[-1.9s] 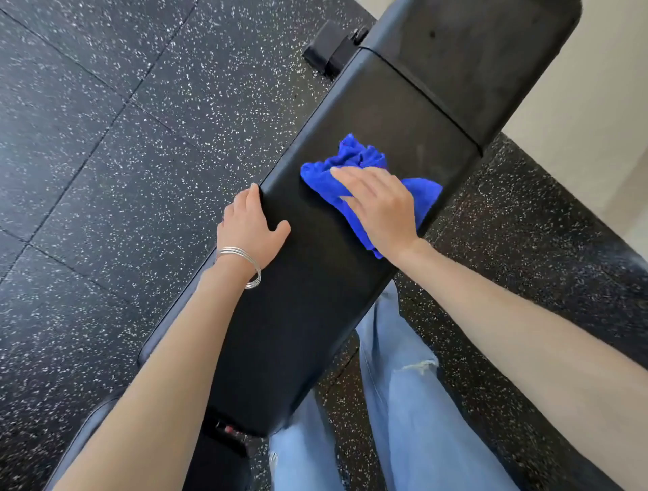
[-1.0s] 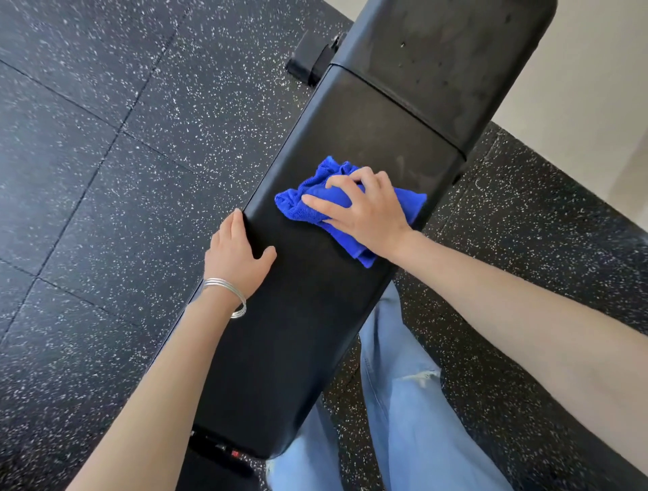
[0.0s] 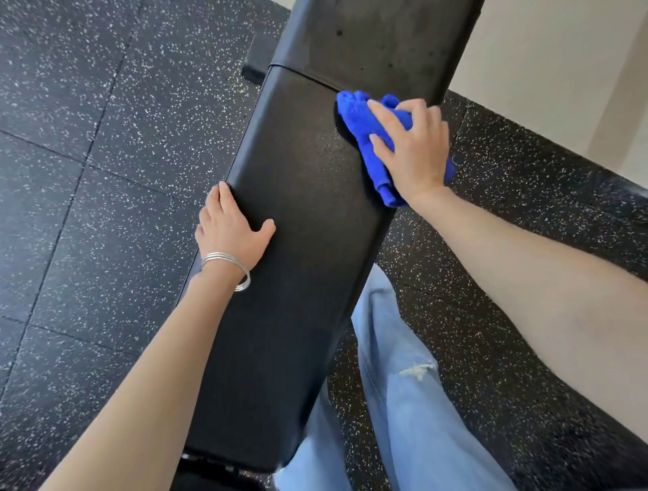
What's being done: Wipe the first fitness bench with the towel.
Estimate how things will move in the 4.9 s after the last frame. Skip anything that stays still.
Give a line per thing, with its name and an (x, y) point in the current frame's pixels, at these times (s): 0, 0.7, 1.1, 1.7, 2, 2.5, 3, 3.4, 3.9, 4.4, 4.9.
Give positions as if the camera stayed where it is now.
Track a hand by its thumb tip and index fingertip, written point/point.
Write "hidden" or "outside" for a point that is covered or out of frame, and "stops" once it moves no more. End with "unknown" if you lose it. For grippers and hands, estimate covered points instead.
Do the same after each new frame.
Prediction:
blue towel: (387, 145) (397, 197) (429, 70) (400, 51) (351, 93) (321, 73) (277, 136) outside (320, 29) outside outside
left hand: (269, 217)/(218, 179) (288, 189)/(233, 150) (285, 186)/(232, 149) (274, 176)/(233, 146) (268, 186)/(226, 154) (255, 214)/(212, 187) (257, 209)/(213, 181) (275, 161)/(229, 139) (299, 100)/(252, 81) (314, 65)/(264, 47) (319, 59)/(272, 36)
right hand: (377, 132)/(375, 102) (385, 189)/(380, 162) (435, 45)/(442, 13) (394, 22)/outside (334, 70)/(332, 38) (305, 58)/(285, 36) (265, 132)/(240, 123) outside (303, 19)/(279, 16) outside outside

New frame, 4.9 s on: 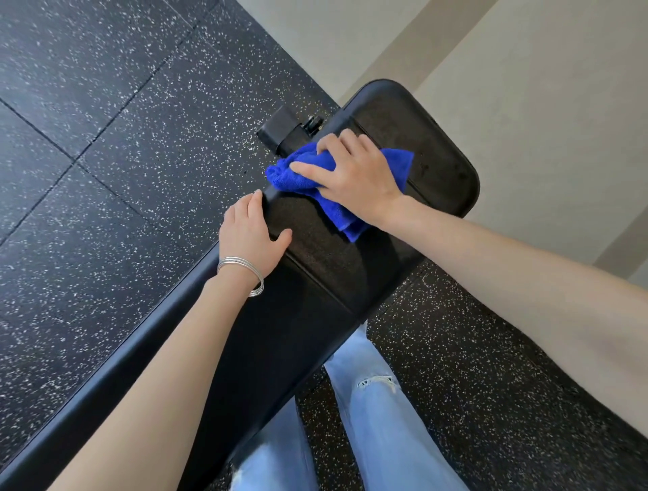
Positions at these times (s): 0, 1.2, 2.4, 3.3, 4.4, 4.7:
blue towel: (339, 184) (402, 132) (357, 289) (320, 280) (347, 214) (318, 256)
left hand: (287, 227)/(254, 188) (322, 198)/(287, 155) (284, 253)/(262, 195) (251, 284)/(221, 227) (229, 306)/(186, 275) (239, 327)/(202, 292)
right hand: (326, 171)/(301, 160) (387, 109)/(381, 87) (350, 280)/(346, 254) (309, 271)/(303, 246) (332, 198)/(321, 169) (303, 256)/(303, 226)

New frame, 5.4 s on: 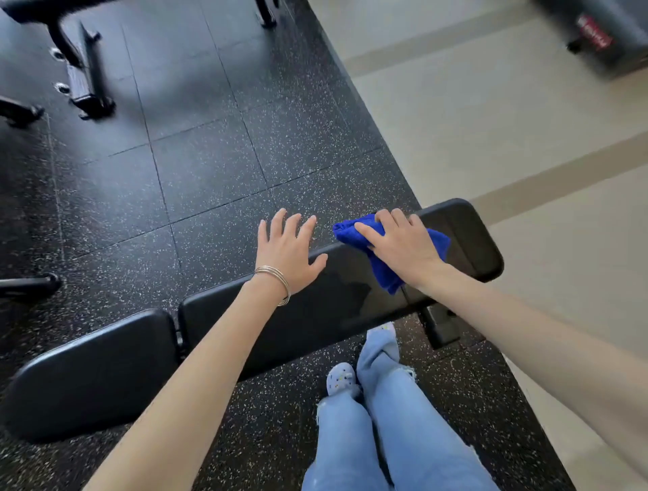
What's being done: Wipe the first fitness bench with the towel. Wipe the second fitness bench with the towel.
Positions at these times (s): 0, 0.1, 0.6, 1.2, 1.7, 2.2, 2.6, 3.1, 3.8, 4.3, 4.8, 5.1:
blue towel: (388, 249) (392, 230) (399, 135) outside outside outside outside outside outside outside outside outside
left hand: (324, 250)/(310, 210) (323, 235)/(307, 189) (294, 154)/(257, 66) (539, 151)/(499, 28) outside (641, 48)/outside (634, 14)/outside outside outside outside outside outside
right hand: (378, 247)/(366, 227) (378, 229)/(367, 207) (364, 104)/(349, 50) outside/(643, 6) outside outside outside outside outside outside outside outside

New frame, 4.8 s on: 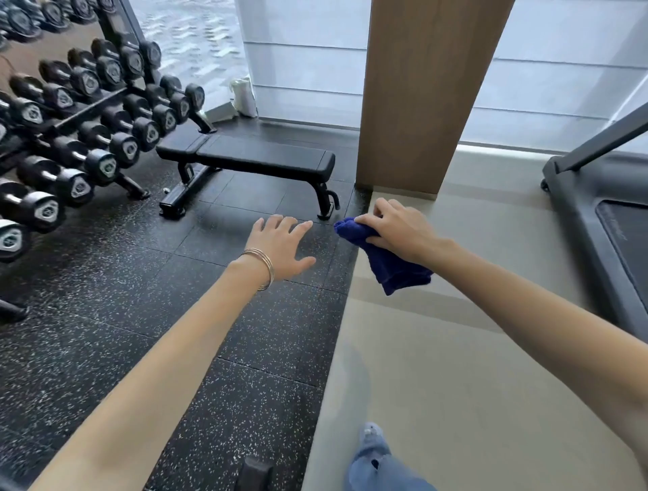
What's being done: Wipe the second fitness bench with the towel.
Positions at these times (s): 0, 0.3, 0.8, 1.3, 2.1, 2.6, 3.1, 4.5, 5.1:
blue towel: (386, 255) (392, 212) (361, 165) (327, 130) (320, 102) (307, 98) (304, 101) (317, 151) (307, 150)
left hand: (315, 253)/(310, 214) (336, 214)/(328, 182) (311, 168)/(303, 144) (287, 130)/(282, 110) (295, 100)/(293, 88) (283, 90)/(285, 80) (281, 93)/(286, 88) (295, 151)/(300, 147) (293, 153)/(297, 147)
right hand: (364, 233)/(355, 215) (372, 194)/(363, 180) (344, 151)/(336, 142) (313, 119)/(307, 111) (310, 95)/(305, 91) (299, 91)/(298, 88) (300, 95)/(302, 93) (315, 148)/(322, 146) (305, 147)/(307, 147)

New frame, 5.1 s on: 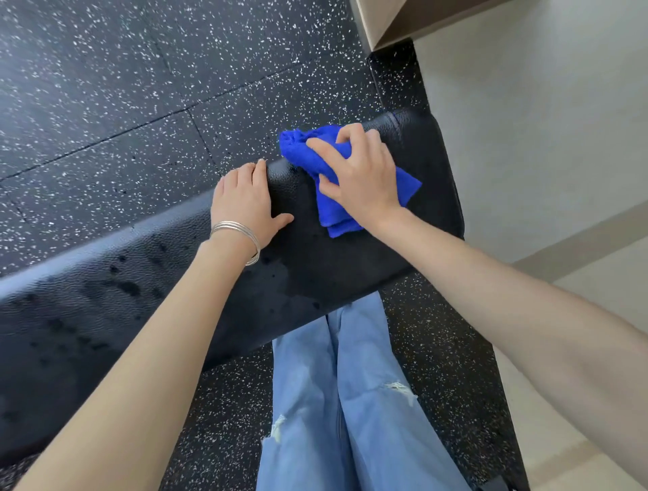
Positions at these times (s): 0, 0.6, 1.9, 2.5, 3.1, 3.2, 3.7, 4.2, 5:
blue towel: (344, 178) (416, 229) (404, 137) (408, 272) (342, 153) (342, 170) (328, 220) (277, 175) (320, 205)
left hand: (291, 211)/(258, 153) (301, 223)/(259, 154) (304, 226)/(257, 157) (304, 225)/(258, 157) (268, 223)/(243, 163) (268, 223)/(242, 164) (244, 231)/(198, 179) (210, 243)/(157, 197) (226, 244)/(178, 191)
right hand: (330, 172)/(320, 147) (399, 224)/(403, 197) (389, 108)/(391, 80) (391, 291)/(384, 265) (304, 133)/(308, 107) (314, 163)/(316, 133) (304, 208)/(301, 179) (232, 152)/(247, 125) (301, 190)/(313, 162)

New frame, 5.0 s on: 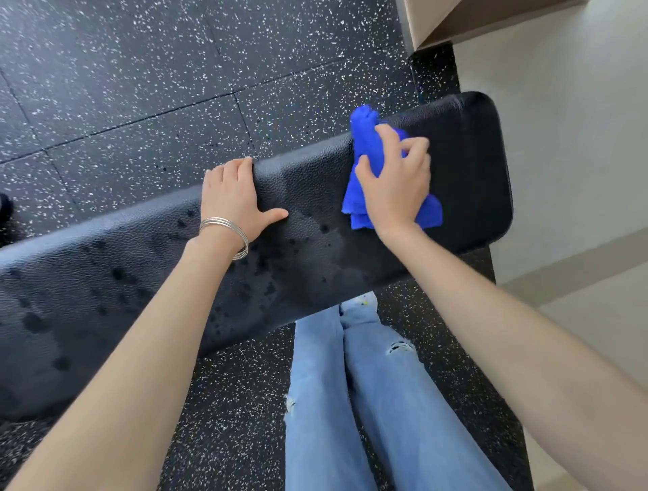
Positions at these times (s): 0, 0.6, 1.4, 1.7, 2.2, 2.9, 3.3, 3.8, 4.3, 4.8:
blue towel: (383, 177) (446, 216) (444, 241) (440, 241) (364, 288) (422, 263) (464, 239) (373, 242) (267, 259) (306, 207)
left hand: (286, 210)/(245, 155) (300, 241)/(258, 168) (299, 251)/(269, 194) (300, 252)/(270, 193) (299, 252)/(269, 195) (295, 256)/(272, 198) (297, 259)/(270, 203) (261, 254)/(245, 201) (208, 252)/(172, 191) (191, 251)/(157, 189)
right hand: (367, 161)/(381, 135) (434, 199)/(445, 173) (439, 231)/(449, 201) (448, 233)/(480, 218) (368, 287)/(381, 258) (429, 259)/(454, 236) (485, 232)/(513, 223) (364, 226)/(370, 197) (251, 253)/(260, 223) (302, 184)/(330, 164)

